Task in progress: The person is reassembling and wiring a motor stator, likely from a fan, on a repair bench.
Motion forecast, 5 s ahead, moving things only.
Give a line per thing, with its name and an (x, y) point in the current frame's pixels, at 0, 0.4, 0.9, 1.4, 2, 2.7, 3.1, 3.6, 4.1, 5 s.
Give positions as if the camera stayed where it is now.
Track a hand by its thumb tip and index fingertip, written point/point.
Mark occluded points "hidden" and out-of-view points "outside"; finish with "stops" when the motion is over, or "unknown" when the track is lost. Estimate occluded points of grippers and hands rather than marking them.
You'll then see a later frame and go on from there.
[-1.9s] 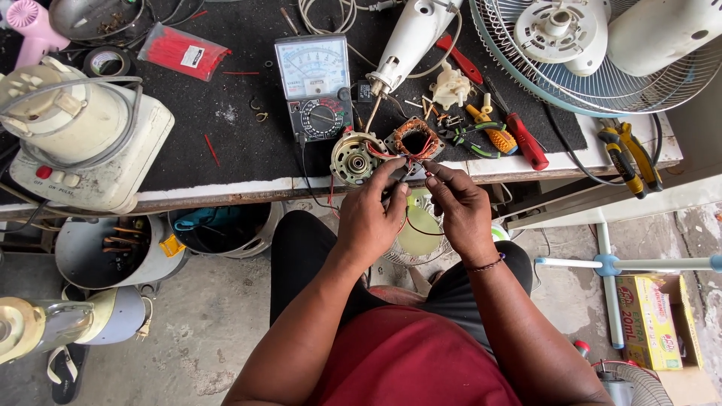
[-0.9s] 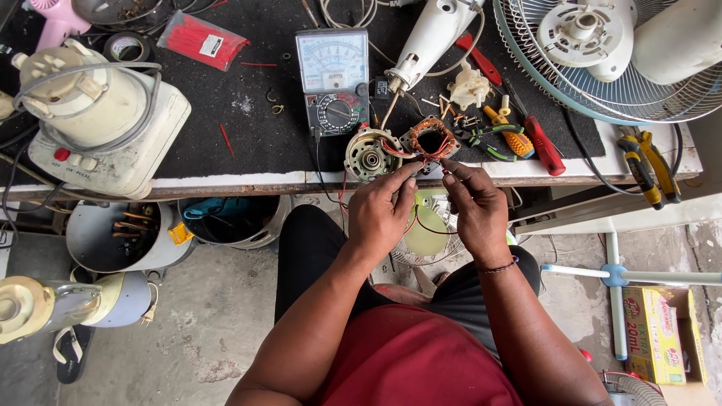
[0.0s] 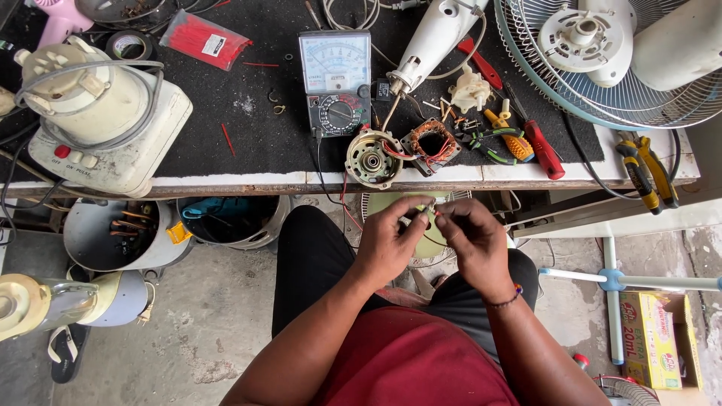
red multimeter probe: (439, 214) (425, 241) (421, 250) (420, 254) (435, 247) (462, 239) (467, 224) (456, 185) (449, 175) (454, 181)
black multimeter probe: (406, 222) (397, 237) (393, 250) (390, 258) (398, 246) (421, 193) (419, 191) (407, 193) stops
left hand: (423, 216)/(432, 199) (415, 234)/(418, 227) (412, 245)/(416, 238) (412, 249)/(417, 247) (402, 251)/(411, 228) (428, 191)/(445, 162) (427, 184)/(445, 166) (417, 185)/(437, 165) (410, 183)/(430, 164) (412, 185)/(431, 167)
right hand: (436, 221)/(438, 210) (423, 244)/(424, 234) (419, 261)/(423, 250) (419, 263)/(423, 253) (435, 259)/(440, 246) (461, 250)/(464, 233) (463, 234)/(465, 222) (448, 185)/(461, 161) (444, 177)/(453, 158) (449, 181)/(457, 160)

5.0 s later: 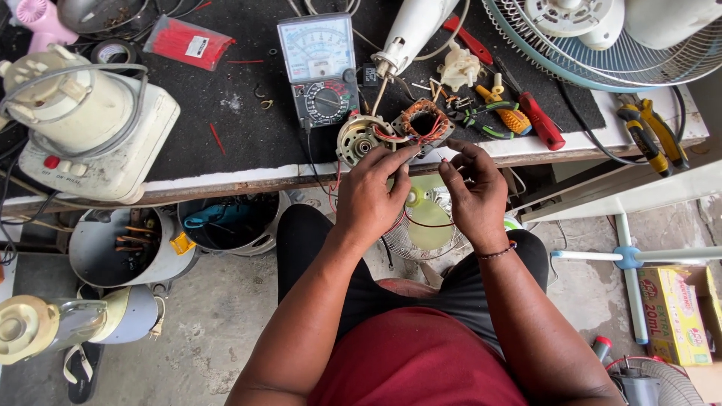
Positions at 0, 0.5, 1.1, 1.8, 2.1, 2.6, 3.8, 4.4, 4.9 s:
copper-wound motor stator: (424, 124) (427, 127) (443, 133) (435, 127) (432, 126) stops
red multimeter probe: (447, 164) (482, 152) (502, 163) (489, 159) (468, 146) (449, 136) stops
black multimeter probe: (393, 180) (409, 149) (427, 115) (408, 117) stops
left hand: (403, 170)/(419, 150) (399, 183)/(423, 158) (430, 122)/(447, 112) (411, 119)/(427, 106) stops
right hand: (442, 164)/(448, 142) (483, 162)/(483, 154) (503, 171)/(505, 158) (491, 170)/(492, 157) (469, 152)/(473, 129) (449, 146)/(448, 125) (448, 147)/(447, 131) stops

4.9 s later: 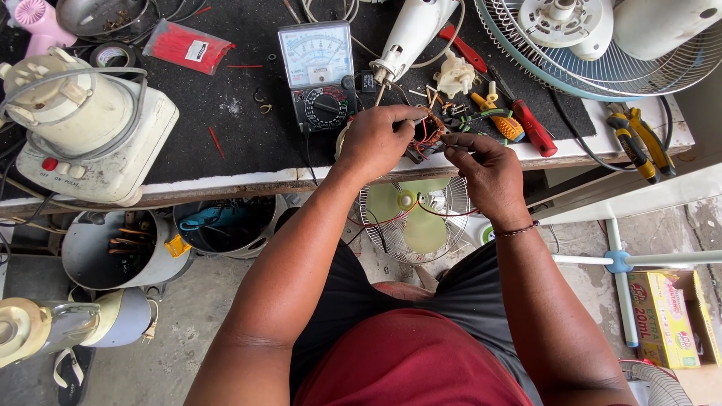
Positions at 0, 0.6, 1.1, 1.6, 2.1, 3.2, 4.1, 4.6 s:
red multimeter probe: (447, 145) (455, 142) (452, 132) (447, 134) stops
right hand: (446, 153)/(446, 142) (453, 148)/(457, 128) (452, 138)/(452, 126) (448, 140)/(445, 129) stops

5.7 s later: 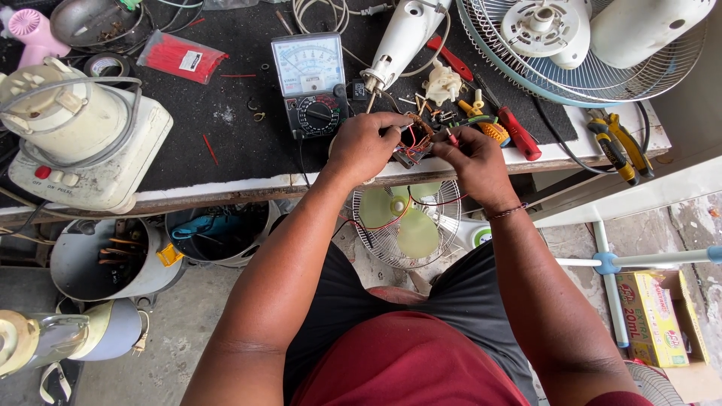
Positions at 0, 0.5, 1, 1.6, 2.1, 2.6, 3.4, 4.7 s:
red multimeter probe: (450, 139) (436, 137) (435, 138) (435, 136) (435, 137) (435, 136) (435, 137) (441, 135)
right hand: (432, 147)/(434, 143) (441, 142)/(438, 135) (439, 143)/(435, 133) (439, 142)/(435, 135) (439, 142)/(434, 135) (439, 142)/(434, 134) (439, 142)/(434, 134) (444, 140)/(440, 126)

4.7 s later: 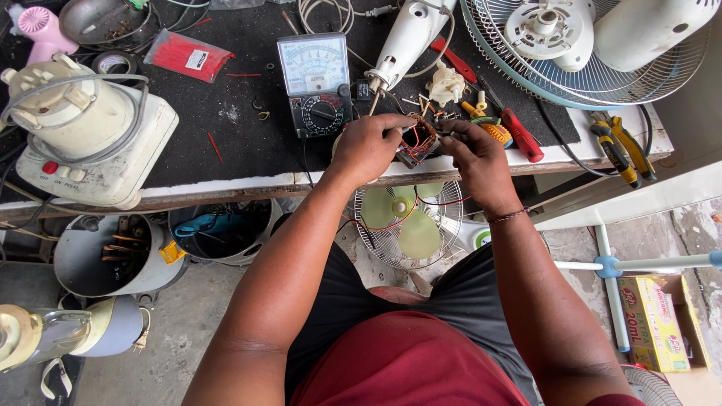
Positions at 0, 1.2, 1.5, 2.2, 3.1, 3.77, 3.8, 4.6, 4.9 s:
red multimeter probe: (443, 136) (438, 157) (438, 157) (444, 161) (452, 175) (434, 174) stops
black multimeter probe: (390, 132) (392, 132) (391, 132) (392, 133) (398, 182) (391, 190) stops
left hand: (393, 134)/(414, 122) (393, 135)/(414, 123) (392, 136)/(413, 124) (395, 137)/(416, 124) (405, 182)/(422, 158) (399, 187)/(413, 173) stops
right hand: (447, 142)/(443, 128) (441, 163)/(439, 152) (443, 161)/(438, 153) (448, 167)/(446, 159) (454, 181)/(453, 176) (437, 181)/(437, 168) (437, 181)/(436, 167) (434, 175)/(432, 163) (435, 174)/(432, 162)

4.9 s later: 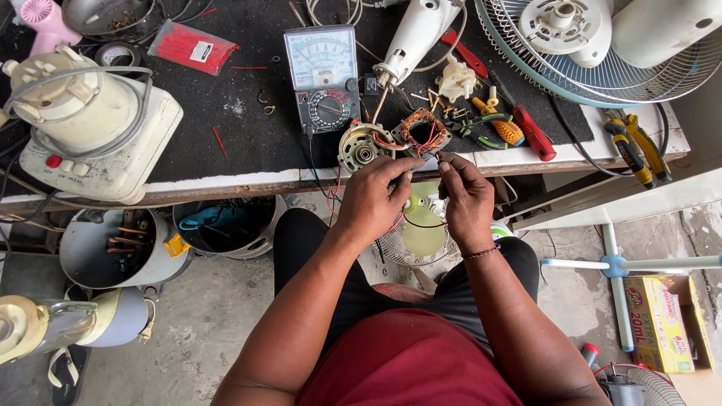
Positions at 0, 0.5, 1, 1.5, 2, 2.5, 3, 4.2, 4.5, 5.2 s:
red multimeter probe: (441, 162) (442, 168) (431, 206) (369, 260) (339, 225) (399, 143) (427, 142) (441, 143) (422, 116) (183, 89)
black multimeter probe: (396, 182) (396, 178) (403, 230) (357, 272) (331, 243) (385, 167) (408, 160) (420, 145) (403, 128) hidden
left hand: (406, 176)/(422, 163) (403, 176)/(421, 154) (422, 245)/(417, 220) (371, 269)/(369, 258) (344, 242)/(353, 242) (417, 174)/(409, 167) (434, 159)/(431, 154) (429, 161)/(438, 143) (421, 138)/(427, 130) (180, 120)/(213, 104)
right hand: (444, 166)/(441, 154) (443, 170)/(444, 154) (422, 212)/(424, 204) (429, 179)/(440, 164) (428, 167)/(435, 166) (431, 170)/(439, 172) stops

